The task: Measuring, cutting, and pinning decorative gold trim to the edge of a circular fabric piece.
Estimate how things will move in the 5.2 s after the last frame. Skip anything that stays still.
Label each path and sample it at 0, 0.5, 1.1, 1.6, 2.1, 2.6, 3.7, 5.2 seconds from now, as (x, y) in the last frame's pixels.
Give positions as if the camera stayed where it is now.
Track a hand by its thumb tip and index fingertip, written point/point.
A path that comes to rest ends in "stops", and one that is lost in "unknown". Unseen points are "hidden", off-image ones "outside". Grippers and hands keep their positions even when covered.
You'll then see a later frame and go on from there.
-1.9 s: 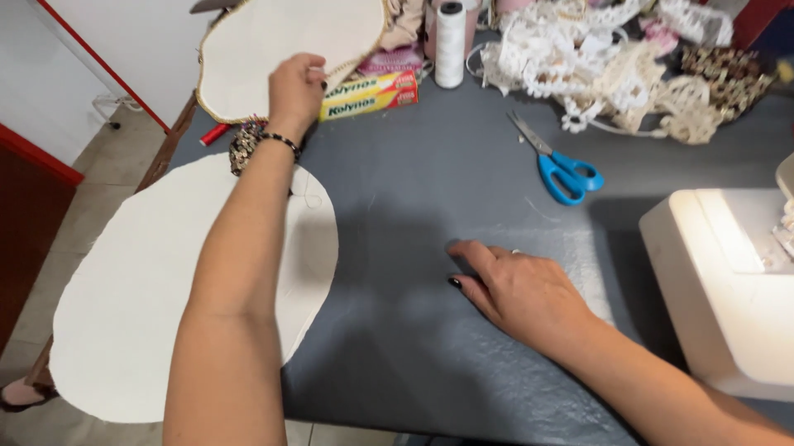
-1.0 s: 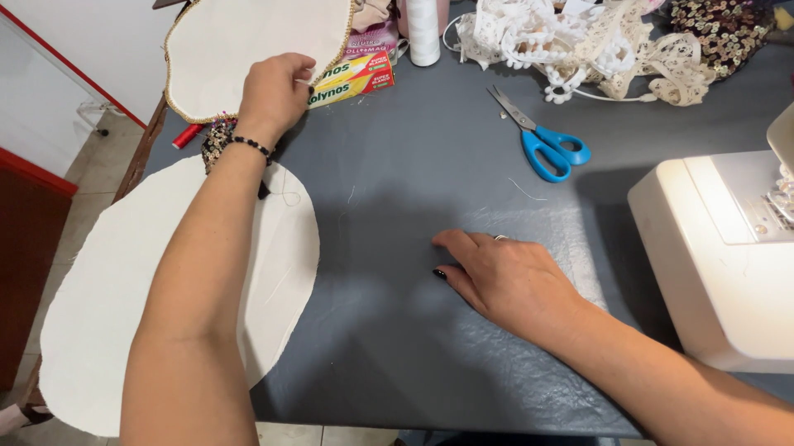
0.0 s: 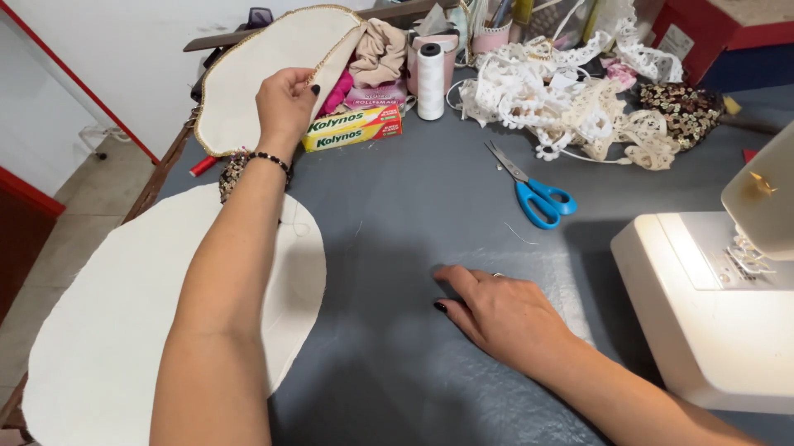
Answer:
round white fabric with gold trim: (273, 77) (276, 79) (283, 88) (276, 87) (276, 89) (278, 93) (274, 87) (276, 95)
left hand: (310, 88)/(313, 74) (322, 83)/(330, 81) (354, 142)/(351, 140) (353, 138)/(356, 147) (354, 136)/(357, 147) (358, 138)/(359, 148) (339, 123)/(346, 115) (347, 124)/(349, 127)
right hand: (444, 305)/(445, 279) (446, 305)/(447, 281) (450, 291)/(439, 269) (375, 122)/(374, 136) (377, 130)/(382, 144) (376, 134)/(380, 141) (357, 119)/(355, 117) (362, 129)/(365, 132)

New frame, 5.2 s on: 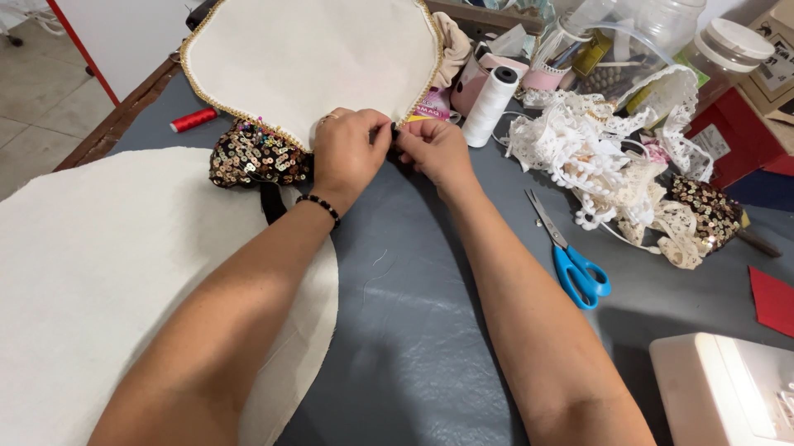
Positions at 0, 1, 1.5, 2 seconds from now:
left hand: (388, 124)/(387, 128) (393, 140)/(394, 138) (395, 132)/(386, 148) (392, 131)/(386, 145)

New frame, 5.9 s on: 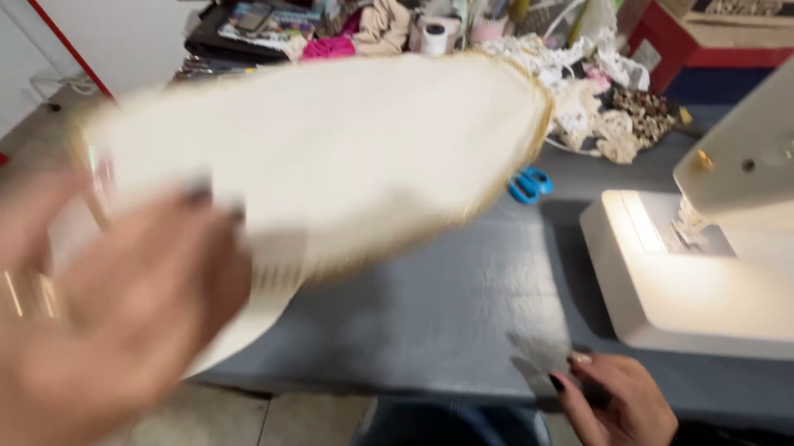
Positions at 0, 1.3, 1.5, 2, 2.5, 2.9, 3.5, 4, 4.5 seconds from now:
round white fabric with gold trim: (316, 161) (344, 310) (348, 302) (345, 300) (336, 334) (334, 341) (348, 312) (376, 213) (372, 239)
left hand: (310, 159)/(315, 157) (292, 253)/(254, 215) (336, 224)/(324, 180) (329, 242)/(312, 199) (235, 369)/(192, 295) (162, 383)/(148, 370) (237, 256)/(232, 249) (284, 112)/(286, 113) (272, 188)/(251, 175)
right hand: (557, 378)/(570, 366) (371, 236)/(396, 187) (339, 232)/(362, 172) (387, 239)/(427, 193) (463, 415)/(461, 317) (465, 279)/(461, 237) (422, 239)/(430, 201) (479, 134)/(490, 116) (407, 230)/(401, 194)

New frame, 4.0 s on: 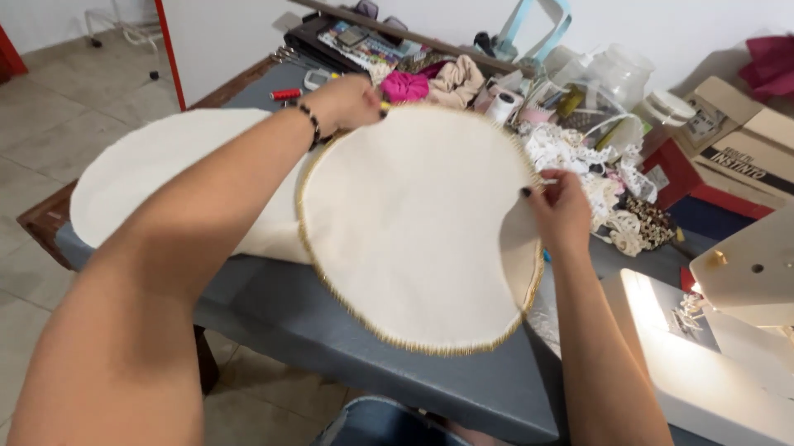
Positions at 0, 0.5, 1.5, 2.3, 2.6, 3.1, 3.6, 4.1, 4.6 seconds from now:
round white fabric with gold trim: (419, 228) (417, 247) (429, 248) (424, 250) (425, 246) stops
plain white oval fabric: (192, 183) (192, 183) (196, 209) stops
left hand: (374, 116)/(376, 117) (345, 174)/(325, 157) (272, 334)/(296, 317) (370, 248)/(340, 191) (379, 215)/(354, 175) (413, 171)/(397, 149) (414, 176)/(391, 151) (461, 180)/(457, 162) (427, 173)/(410, 149)
right hand: (529, 189)/(542, 178) (454, 248)/(456, 216) (389, 315)/(382, 259) (397, 351)/(388, 275) (412, 300)/(394, 248) (430, 177)/(448, 167) (465, 186)/(489, 183) (457, 191)/(476, 173) (470, 193)/(494, 186)

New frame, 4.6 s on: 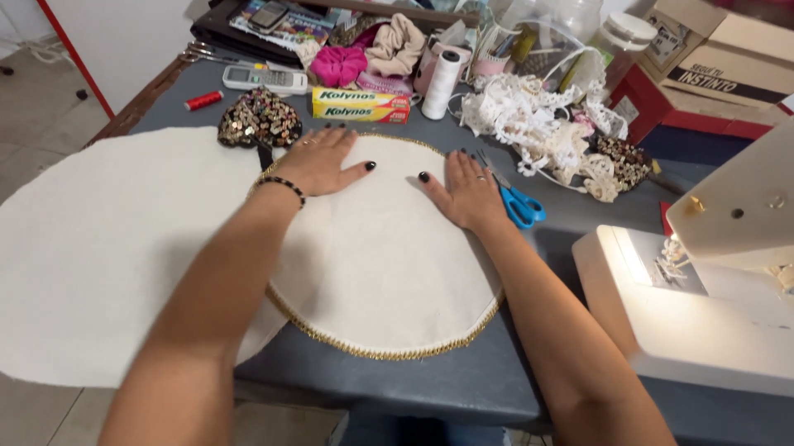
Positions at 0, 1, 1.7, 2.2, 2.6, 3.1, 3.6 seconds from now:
left hand: (375, 160)/(354, 135) (320, 212)/(288, 162) outside/(408, 358) (362, 433)/(336, 341) outside/(453, 358) (354, 410)/(310, 324) (303, 332)/(270, 270)
right hand: (424, 173)/(452, 157) (467, 291)/(504, 242) outside/(434, 345) (492, 417)/(497, 313) (485, 432)/(474, 334) (472, 437)/(461, 342) (471, 442)/(462, 342)

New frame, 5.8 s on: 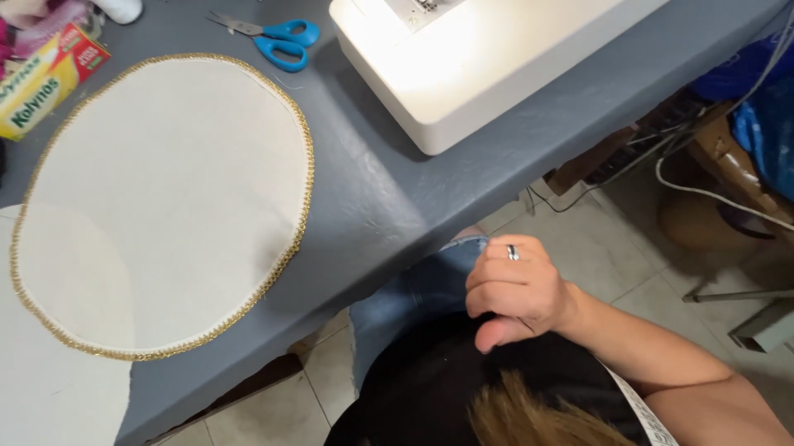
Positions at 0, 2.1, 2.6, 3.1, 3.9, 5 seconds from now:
right hand: (480, 352)/(474, 317) (441, 356)/(442, 327) (424, 287)/(412, 254) (423, 231)/(400, 219) (410, 264)/(392, 239) (427, 225)/(415, 226)

